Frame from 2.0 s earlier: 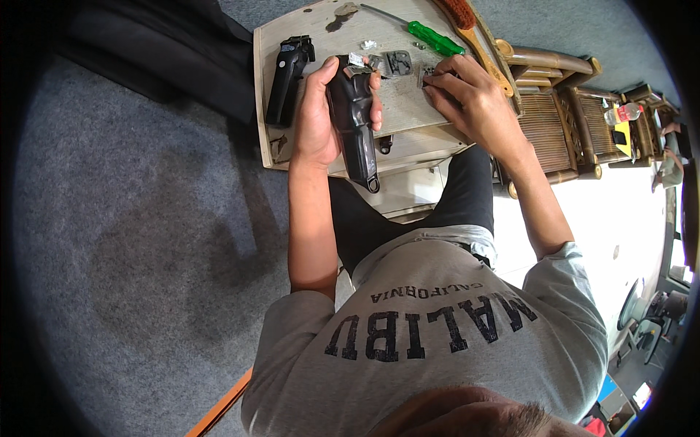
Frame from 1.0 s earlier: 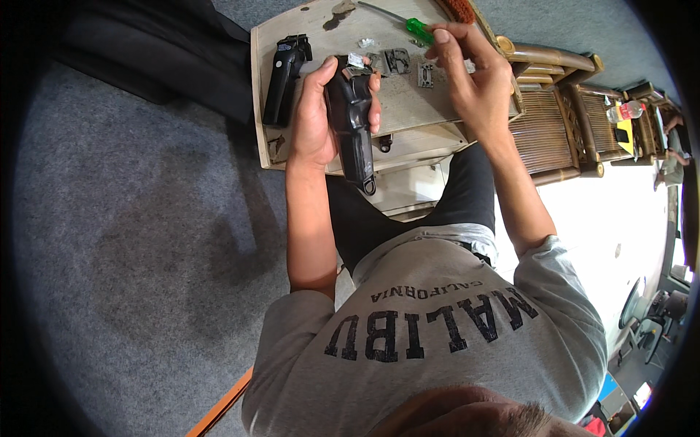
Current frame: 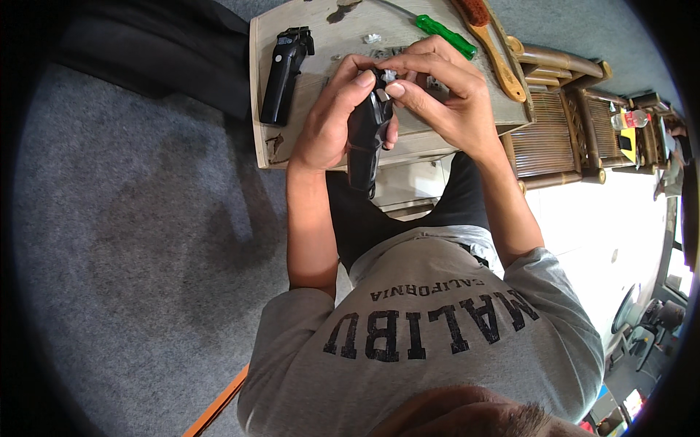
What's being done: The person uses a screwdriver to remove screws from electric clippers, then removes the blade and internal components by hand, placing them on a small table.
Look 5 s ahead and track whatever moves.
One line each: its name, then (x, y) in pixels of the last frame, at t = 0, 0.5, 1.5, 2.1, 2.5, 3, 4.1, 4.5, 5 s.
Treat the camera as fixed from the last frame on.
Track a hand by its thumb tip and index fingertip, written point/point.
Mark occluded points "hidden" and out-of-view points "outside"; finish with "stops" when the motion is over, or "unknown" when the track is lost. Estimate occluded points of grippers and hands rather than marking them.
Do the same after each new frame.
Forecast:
black and maroon hair clipper: (369, 129) (371, 130) (377, 132) (384, 132) (387, 102) (386, 103) (375, 101) stops
small white plastic clipper drive piece: (389, 75) (397, 76) (397, 76) (403, 75) (408, 74) (408, 79) (404, 88) stops
left hand: (365, 74)/(389, 74) (370, 79)/(390, 73) (372, 84)/(386, 69) (398, 96)/(387, 68) (413, 108)/(381, 66) (424, 113)/(378, 67) (401, 108)/(368, 71) stops
right hand: (390, 90)/(383, 67) (399, 90)/(393, 67) (401, 91)/(393, 68) (406, 84)/(397, 65) (416, 85)/(408, 65) (421, 89)/(415, 67) (414, 99)/(418, 81) stops

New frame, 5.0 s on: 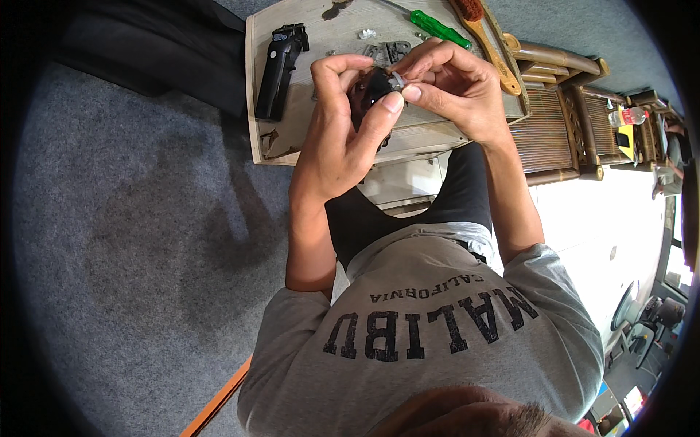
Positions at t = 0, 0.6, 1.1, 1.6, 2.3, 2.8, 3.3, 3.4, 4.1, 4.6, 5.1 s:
black and maroon hair clipper: (369, 95) (369, 94) (367, 92) (369, 93) (370, 93) (374, 94) (382, 101) (382, 101) (381, 99) (374, 101) (373, 102)
left hand: (396, 98)/(365, 67) (394, 97)/(363, 65) (394, 95)/(361, 63) (395, 97)/(362, 63) (399, 95)/(366, 64) (405, 102)/(364, 62) (414, 111)/(370, 63) unknown

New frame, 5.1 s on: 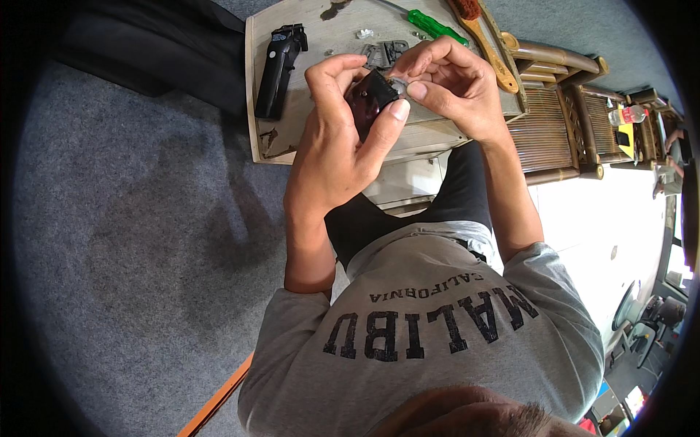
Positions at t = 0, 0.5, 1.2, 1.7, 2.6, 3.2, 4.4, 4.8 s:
right hand: (411, 94)/(412, 71) (412, 93)/(413, 71) (408, 97)/(411, 73) (408, 97)/(411, 74) (404, 98)/(398, 77) (412, 93)/(411, 64) stops

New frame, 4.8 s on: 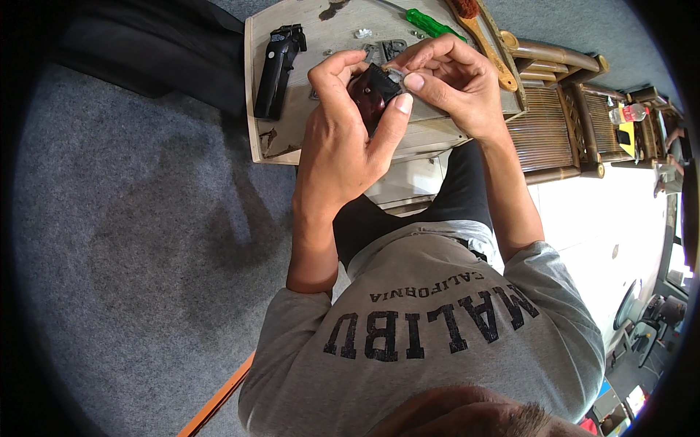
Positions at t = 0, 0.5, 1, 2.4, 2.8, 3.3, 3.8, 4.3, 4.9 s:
black and maroon hair clipper: (373, 95) (372, 94) (370, 94) (372, 94) (373, 93) (371, 96) (368, 95) (369, 95) (371, 133)
left hand: (406, 102)/(359, 55) (403, 103)/(360, 55) (400, 100)/(359, 54) (406, 100)/(357, 54) (408, 100)/(360, 55) (402, 101)/(360, 56) (386, 99)/(361, 57) (386, 99)/(362, 56) (382, 91)/(370, 64)
right hand: (409, 86)/(410, 64) (409, 83)/(410, 66) (408, 84)/(411, 65) (408, 84)/(408, 65) (408, 85)/(408, 66) (409, 88)/(413, 69) (410, 94)/(412, 71) (408, 95)/(411, 70) (403, 94)/(395, 74)

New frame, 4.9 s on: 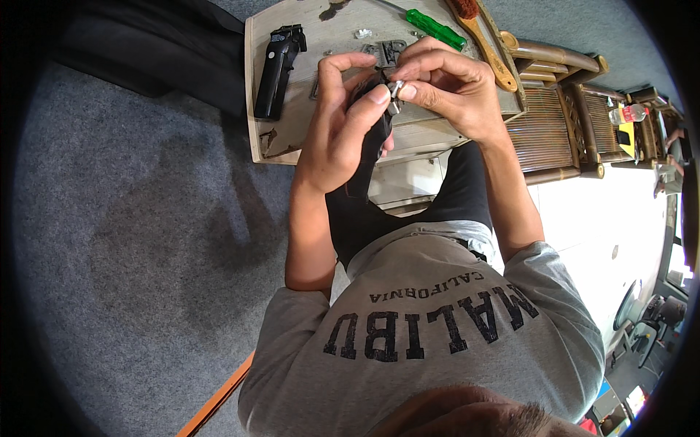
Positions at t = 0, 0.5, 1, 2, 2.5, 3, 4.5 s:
black and maroon hair clipper: (370, 133) (349, 128) (348, 132) (352, 135) stops
small white plastic clipper drive piece: (397, 86) (382, 74) (383, 82) stops
left hand: (381, 90)/(369, 64) (342, 63)/(374, 62) (353, 71)/(382, 69) (363, 77)/(386, 72) (352, 71)/(380, 67) (353, 72)/(383, 68) (361, 78)/(382, 71)
right hand: (402, 94)/(394, 74) (394, 81)/(384, 66) (394, 82)/(380, 72) stops

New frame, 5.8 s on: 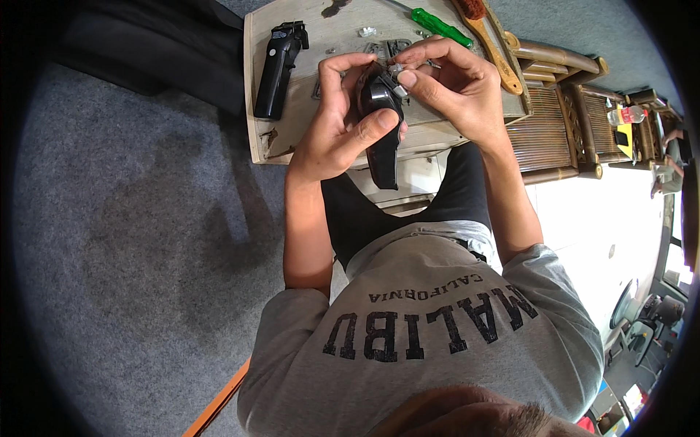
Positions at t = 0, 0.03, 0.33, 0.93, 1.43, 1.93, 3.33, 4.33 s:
black and maroon hair clipper: (380, 118) (379, 118) (381, 115) (380, 115) (381, 114) (381, 110) (402, 141) (406, 142)
small white plastic clipper drive piece: (396, 70) (396, 70) (396, 72) (395, 74) (397, 76) hidden (436, 115) (438, 111)
left hand: (392, 116)/(370, 60) (393, 118)/(370, 60) (395, 127)/(369, 61) (395, 127)/(369, 63) (398, 131)/(369, 63) (411, 138)/(369, 62) (424, 167)/(399, 97) (426, 161)/(403, 96)
right hand: (404, 79)/(401, 60) (404, 80)/(401, 60) (406, 80)/(400, 62) (406, 82)/(400, 63) (405, 85)/(400, 69) (412, 88)/(409, 74) (445, 130)/(448, 108) (445, 129)/(453, 109)

